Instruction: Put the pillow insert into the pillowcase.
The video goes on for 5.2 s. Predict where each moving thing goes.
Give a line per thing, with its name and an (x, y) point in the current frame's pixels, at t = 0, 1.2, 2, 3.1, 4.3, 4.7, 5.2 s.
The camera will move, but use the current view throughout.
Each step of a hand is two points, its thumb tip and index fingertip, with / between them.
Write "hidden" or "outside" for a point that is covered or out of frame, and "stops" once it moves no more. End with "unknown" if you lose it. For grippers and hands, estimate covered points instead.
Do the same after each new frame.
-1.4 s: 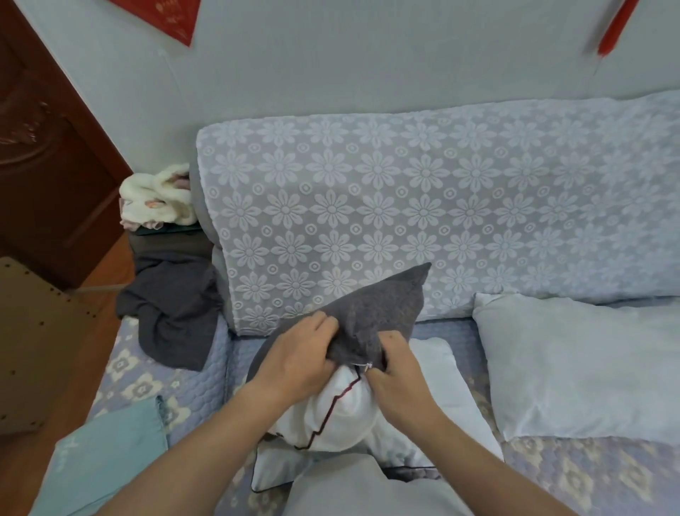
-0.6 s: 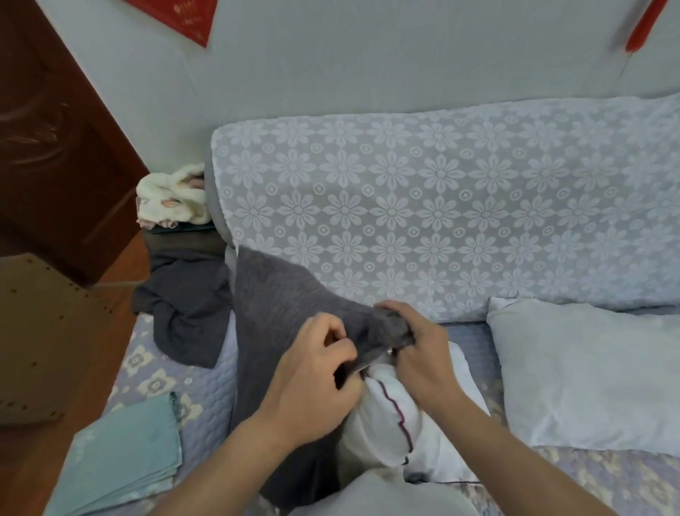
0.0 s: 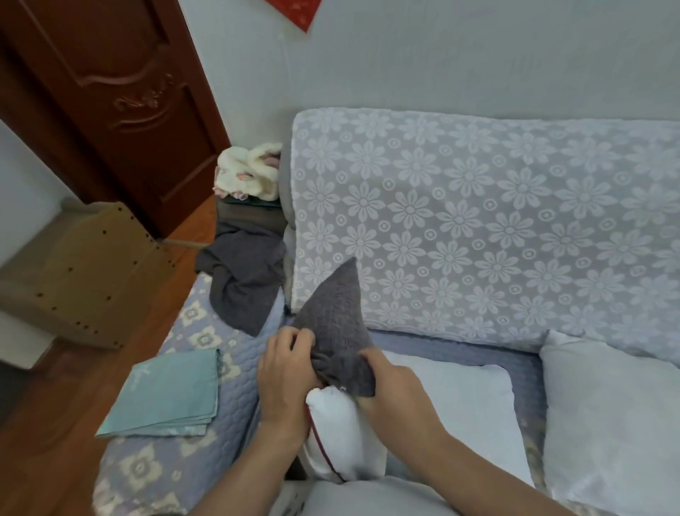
dark gray zippered pillowcase: (335, 325) (340, 309) (344, 312) (347, 304) (337, 315) (317, 318) (307, 307)
white pillow insert with red piping: (342, 434) (355, 429) (364, 431) (352, 437) (334, 446) (343, 428) (350, 436)
left hand: (318, 371)/(314, 356) (342, 344)/(344, 345) (353, 340)/(348, 357) (337, 330)/(343, 342) (326, 332)/(320, 328) (323, 341)/(315, 343) (321, 345)/(317, 346)
right hand: (348, 384)/(347, 362) (387, 356)/(362, 338) (377, 353)/(378, 350) (386, 352)/(373, 344) (335, 410)/(342, 367) (373, 378)/(363, 361) (350, 344)/(352, 316)

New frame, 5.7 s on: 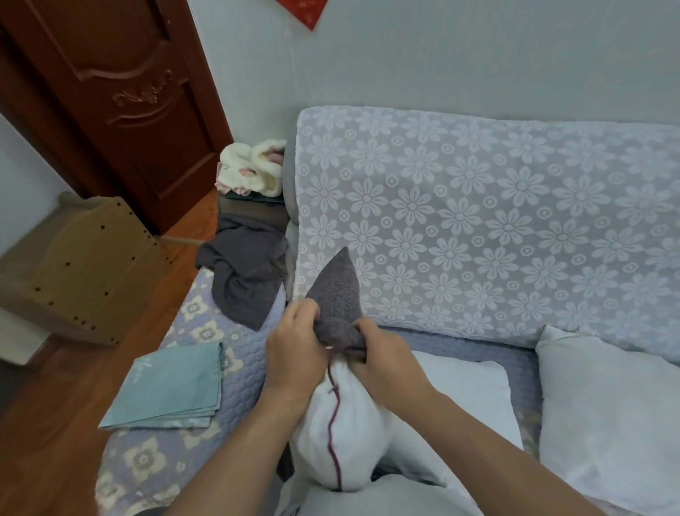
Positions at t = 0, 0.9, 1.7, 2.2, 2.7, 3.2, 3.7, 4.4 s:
dark gray zippered pillowcase: (335, 303) (332, 325) (308, 376) (327, 329) (323, 299) (332, 307) (368, 290) (377, 272)
white pillow insert with red piping: (340, 423) (352, 437) (343, 440) (344, 406) (340, 394) (328, 399) (343, 389) (355, 314)
left hand: (317, 333)/(313, 327) (367, 381)/(360, 381) (322, 317)/(318, 310) (323, 334)/(316, 311) (308, 336)/(300, 327) (292, 336)/(299, 331) (344, 314)/(345, 312) (241, 319)/(250, 320)
right hand: (349, 352)/(355, 341) (365, 348)/(363, 322) (373, 403)/(335, 375) (383, 357)/(354, 339) (362, 331)/(356, 327) (340, 346)/(345, 348) (372, 324)/(391, 308) (502, 265)/(496, 234)

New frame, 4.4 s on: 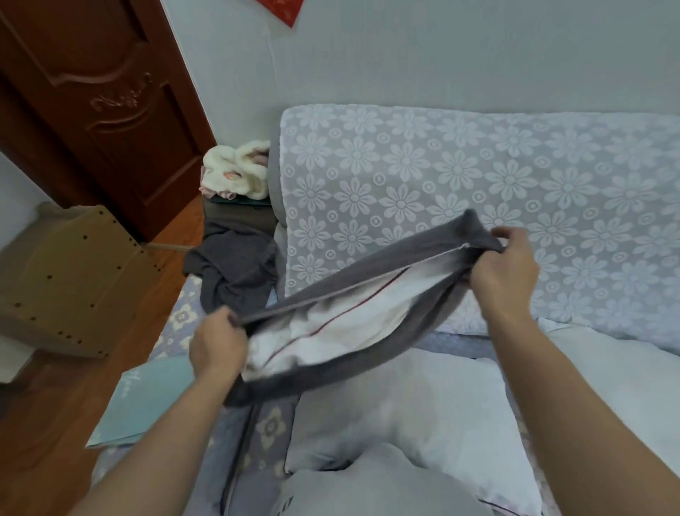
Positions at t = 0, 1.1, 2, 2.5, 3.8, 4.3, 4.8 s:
dark gray zippered pillowcase: (367, 275) (415, 328) (413, 389) (416, 393) (460, 464) (449, 468) (558, 455)
white pillow insert with red piping: (345, 319) (412, 353) (415, 363) (410, 434) outside outside (427, 474)
left hand: (228, 329)/(237, 330) (398, 387)/(402, 378) (307, 370)/(306, 366) (516, 444)/(509, 426) (570, 405)/(571, 416) (537, 426)/(542, 440) (515, 411)/(521, 428)
right hand: (493, 262)/(486, 230) (566, 356)/(567, 311) (558, 379)/(558, 353) (587, 416)/(583, 410) (589, 406)/(584, 405) (586, 404)/(585, 407) (671, 361)/(672, 358)

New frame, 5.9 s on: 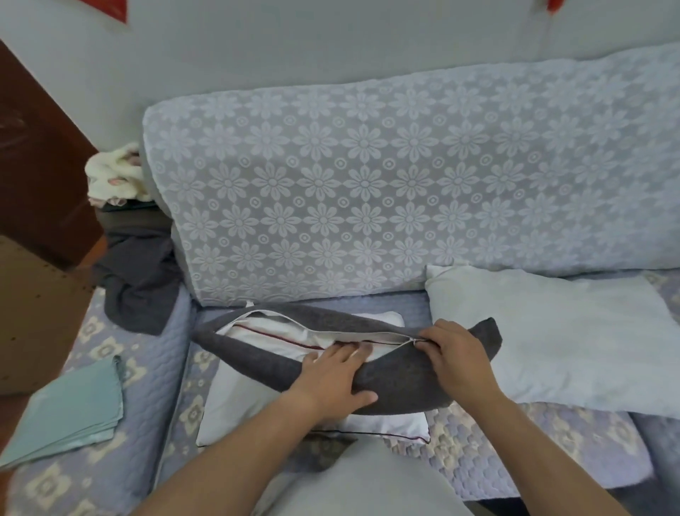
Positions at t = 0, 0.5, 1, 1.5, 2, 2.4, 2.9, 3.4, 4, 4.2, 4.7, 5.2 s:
dark gray zippered pillowcase: (377, 375) (374, 382) (415, 379) (386, 380) (390, 337) (368, 380) (360, 364) (306, 354) (286, 344) (281, 348) (289, 322) (320, 352)
white pillow insert with red piping: (313, 340) (351, 341) (366, 346) (361, 365) (390, 352) (359, 352) (344, 333) (287, 325) (256, 314) (255, 318) (245, 321) (229, 299)
left hand: (374, 391)/(368, 343) (348, 396)/(356, 353) (296, 395)/(313, 359) (292, 370)/(285, 365) (291, 350)/(290, 350) (308, 374)/(300, 353) (253, 323)/(246, 331) (260, 325)/(260, 323) (339, 335)/(335, 346) (335, 339)/(332, 357) (327, 339)/(321, 358) (277, 312)/(274, 331)
right hand: (421, 343)/(419, 344) (443, 339)/(439, 343) (348, 384)/(332, 352) (323, 414)/(310, 371) (350, 376)/(340, 354) (423, 354)/(412, 333) (447, 326)/(443, 331) (363, 324)/(364, 336) (357, 328)/(348, 334) (358, 331)/(347, 340) (348, 346)/(350, 350) (357, 326)/(360, 335)

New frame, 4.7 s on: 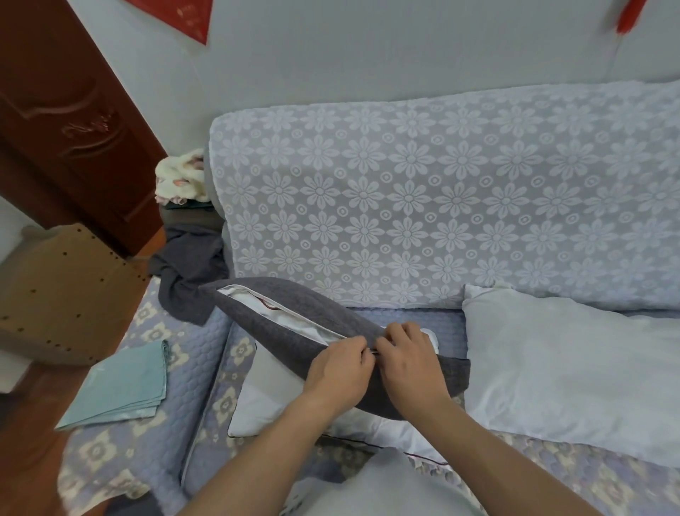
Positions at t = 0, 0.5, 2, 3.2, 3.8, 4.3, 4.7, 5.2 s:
dark gray zippered pillowcase: (329, 325) (357, 357) (419, 354) (377, 356) (357, 357) (349, 350) (363, 372) (370, 372)
white pillow insert with red piping: (289, 319) (277, 296) (274, 351) hidden hidden (305, 366) hidden hidden
left hand: (365, 345)/(358, 363) (318, 314)/(315, 331) (313, 345)/(309, 359) (269, 357)/(272, 342) (250, 371)/(255, 363) (272, 394)/(291, 365) (289, 393)/(295, 371) (281, 376)/(297, 362)
right hand: (384, 355)/(385, 358) (396, 335)/(398, 345) (376, 362)/(381, 362) (295, 342)/(304, 348) (319, 362)/(321, 370) (320, 364)/(317, 376) (312, 363)/(310, 372) (316, 380)/(320, 355)

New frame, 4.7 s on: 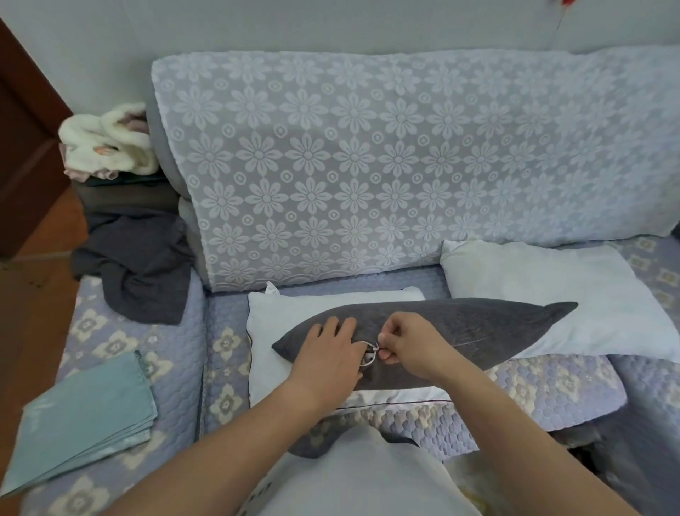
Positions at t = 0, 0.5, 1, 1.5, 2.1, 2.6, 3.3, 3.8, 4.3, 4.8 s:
dark gray zippered pillowcase: (441, 330) (437, 329) (437, 328) (432, 322) (433, 316) (431, 315) (440, 296) (425, 306) (545, 229) (527, 281)
left hand: (362, 368)/(357, 346) (344, 353)/(350, 337) (361, 353)/(350, 331) (358, 345)/(354, 322) (364, 317)/(364, 322) (351, 312)/(353, 309) (318, 298)/(321, 308) (335, 292)/(340, 287) (428, 263)/(433, 269) (403, 341)/(395, 337)
right hand: (383, 333)/(384, 342) (380, 349)/(374, 325) (371, 331)/(366, 323) (369, 320)/(365, 322) (371, 316)/(373, 320) (372, 317)/(371, 319) (375, 299)/(378, 291) (487, 307)/(490, 300) (618, 267)/(611, 258) (522, 299)/(529, 283)

